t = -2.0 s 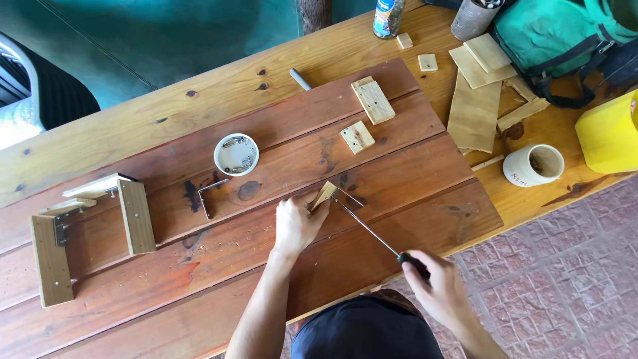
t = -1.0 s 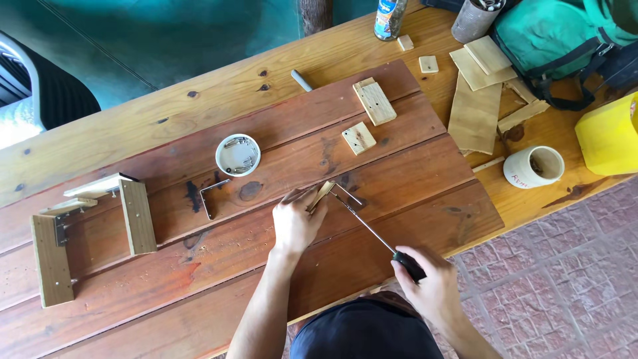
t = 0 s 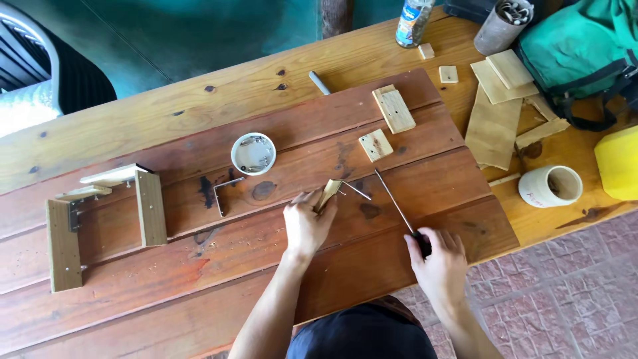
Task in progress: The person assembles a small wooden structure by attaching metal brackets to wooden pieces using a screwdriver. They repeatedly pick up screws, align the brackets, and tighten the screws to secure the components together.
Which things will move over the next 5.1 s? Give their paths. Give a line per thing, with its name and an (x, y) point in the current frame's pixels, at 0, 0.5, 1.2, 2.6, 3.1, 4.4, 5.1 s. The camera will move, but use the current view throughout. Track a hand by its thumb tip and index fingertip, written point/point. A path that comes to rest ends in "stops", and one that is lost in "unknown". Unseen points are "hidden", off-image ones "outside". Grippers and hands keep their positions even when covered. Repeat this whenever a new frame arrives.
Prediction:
screwdriver with black and green handle: (404, 216) (408, 221) (408, 221) (408, 221) (408, 221) (382, 250) (359, 251)
rectangular wooden piece with many holes: (327, 194) (315, 195) (298, 185) (302, 189) (301, 186) (315, 192) (312, 190)
metal L-bracket: (346, 183) (330, 182) (312, 172) (318, 173) (317, 172) (338, 190) (335, 185)
small metal screw: (341, 193) (330, 190) (322, 197) (262, 151) hidden hidden hidden
left hand: (331, 198)/(326, 204) (324, 199)/(317, 191) (306, 188)/(301, 183) (308, 190)/(296, 170) (308, 188)/(295, 170) (309, 202)/(307, 193) (308, 198)/(303, 199)
right hand: (408, 236)/(419, 233) (332, 203)/(338, 194) (324, 201)/(320, 194) (267, 147)/(263, 150) (267, 145)/(269, 152) (397, 284)/(390, 264) (365, 272)/(364, 254)

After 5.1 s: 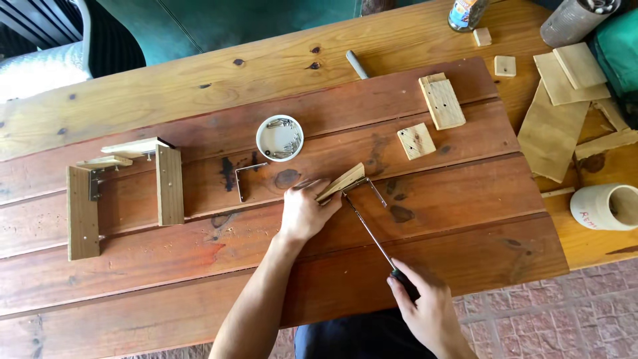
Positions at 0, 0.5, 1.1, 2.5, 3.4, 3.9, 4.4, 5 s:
screwdriver with black and green handle: (384, 253) (385, 250) (390, 244) (389, 242) (393, 237) (390, 242) stops
metal L-bracket: (367, 181) (368, 181) (362, 171) stops
right hand: (391, 280)/(392, 260) (394, 275)/(395, 259) (405, 272)/(401, 244) (413, 265)/(399, 252) (413, 254)/(421, 234) (409, 262)/(406, 260) (400, 268)/(406, 248) (406, 261)/(403, 242)

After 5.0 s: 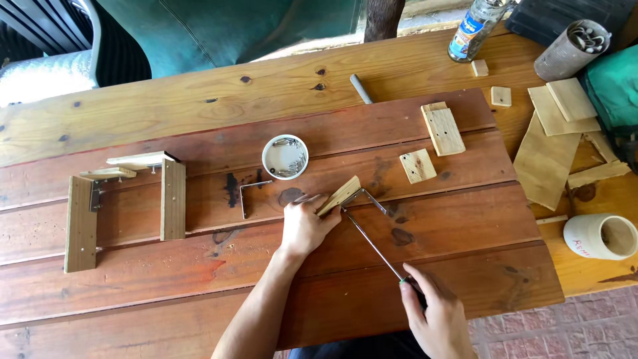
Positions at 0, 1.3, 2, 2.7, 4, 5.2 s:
screwdriver with black and green handle: (389, 263) (426, 240) (433, 250) stops
small metal screw: (344, 208) (344, 210) hidden hidden (337, 228) hidden
right hand: (406, 286)/(403, 266) (427, 262)/(434, 252) (346, 224)/(349, 213) (346, 220)/(345, 212) (343, 230)/(343, 227) (285, 161)/(281, 164)

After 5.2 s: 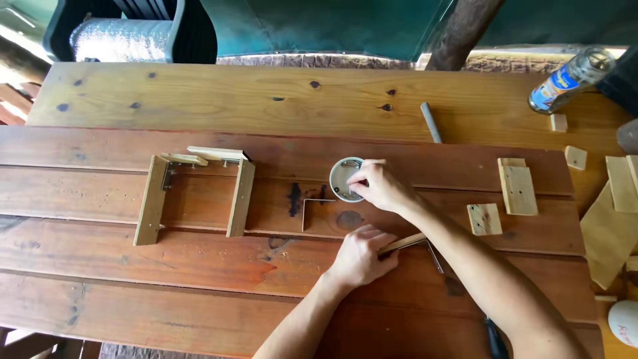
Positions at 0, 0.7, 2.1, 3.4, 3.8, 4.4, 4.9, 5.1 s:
rectangular wooden piece with many holes: (402, 243) (407, 252) (400, 292) (473, 172) (483, 181) stops
metal L-bracket: (431, 248) (431, 259) (407, 246) stops
small square wooden piece with holes: (484, 219) (484, 219) (484, 219) hidden (484, 218) (486, 227) (489, 192) (493, 191)
left hand: (398, 253)/(394, 241) (404, 263)/(403, 250) (402, 294)/(386, 274) (462, 164)/(471, 149) (471, 175)/(478, 158) (483, 212)/(491, 209) (472, 183)/(485, 178) (471, 192)/(486, 183)
right hand: (353, 184)/(348, 185) (427, 278)/(436, 270) (423, 265)/(427, 255) (467, 201)/(492, 201) (476, 226)/(500, 227) (478, 241)/(504, 240) (477, 205)/(502, 195) (483, 202)/(503, 199)

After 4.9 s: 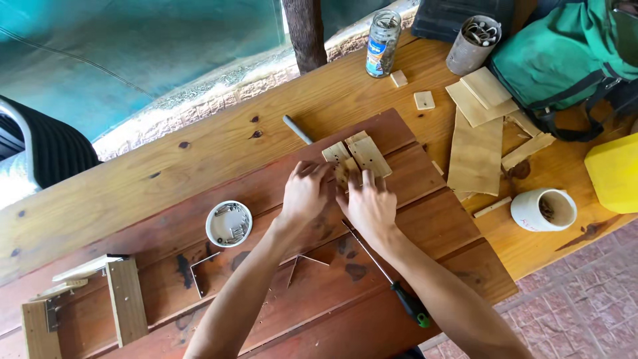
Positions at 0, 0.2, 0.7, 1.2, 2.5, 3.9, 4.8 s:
screwdriver with black and green handle: (386, 273) (386, 273) (386, 273) (386, 273) (386, 273) (423, 261) (438, 240)
metal L-bracket: (300, 257) (300, 257) (300, 257) (265, 280) (195, 268) stops
left hand: (324, 175)/(332, 166) (326, 184)/(332, 170) (285, 297)/(276, 279) (263, 321)/(263, 316) (192, 307)/(191, 301) (427, 285)/(428, 254) (381, 311)/(377, 303)
right hand: (336, 192)/(352, 173) (336, 188)/(353, 176) (328, 282)/(332, 255) (294, 277)/(288, 275) (220, 258)/(220, 255) (440, 291)/(451, 288) (450, 314)/(447, 310)

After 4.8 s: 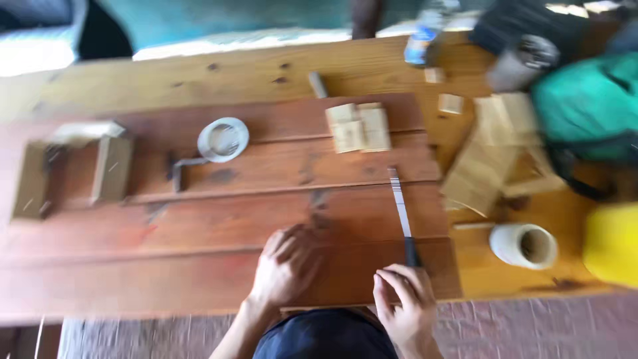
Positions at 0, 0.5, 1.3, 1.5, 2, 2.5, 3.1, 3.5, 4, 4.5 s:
L-shaped wooden assembly with bracket: (112, 159) (112, 159) (112, 159) (112, 159) (112, 159) (112, 155) (151, 153) (170, 196) (243, 233) (287, 226)
left hand: (321, 252)/(320, 245) (143, 295)/(134, 285) (43, 317)/(63, 307) (46, 273)/(51, 274) (5, 204)/outside (50, 132)/(51, 114) (103, 135)/(112, 125) (107, 180)/(120, 168) (184, 235)/(195, 213) (230, 243)/(237, 214)
right hand: (380, 276)/(379, 272) (225, 309)/(228, 304) (91, 291)/(109, 295) (87, 272)/(91, 267) (109, 262)/(120, 252) (85, 218)/(110, 199) (120, 194)/(136, 197) (116, 243)/(134, 248) (228, 280)/(239, 283) (296, 267)/(310, 271)

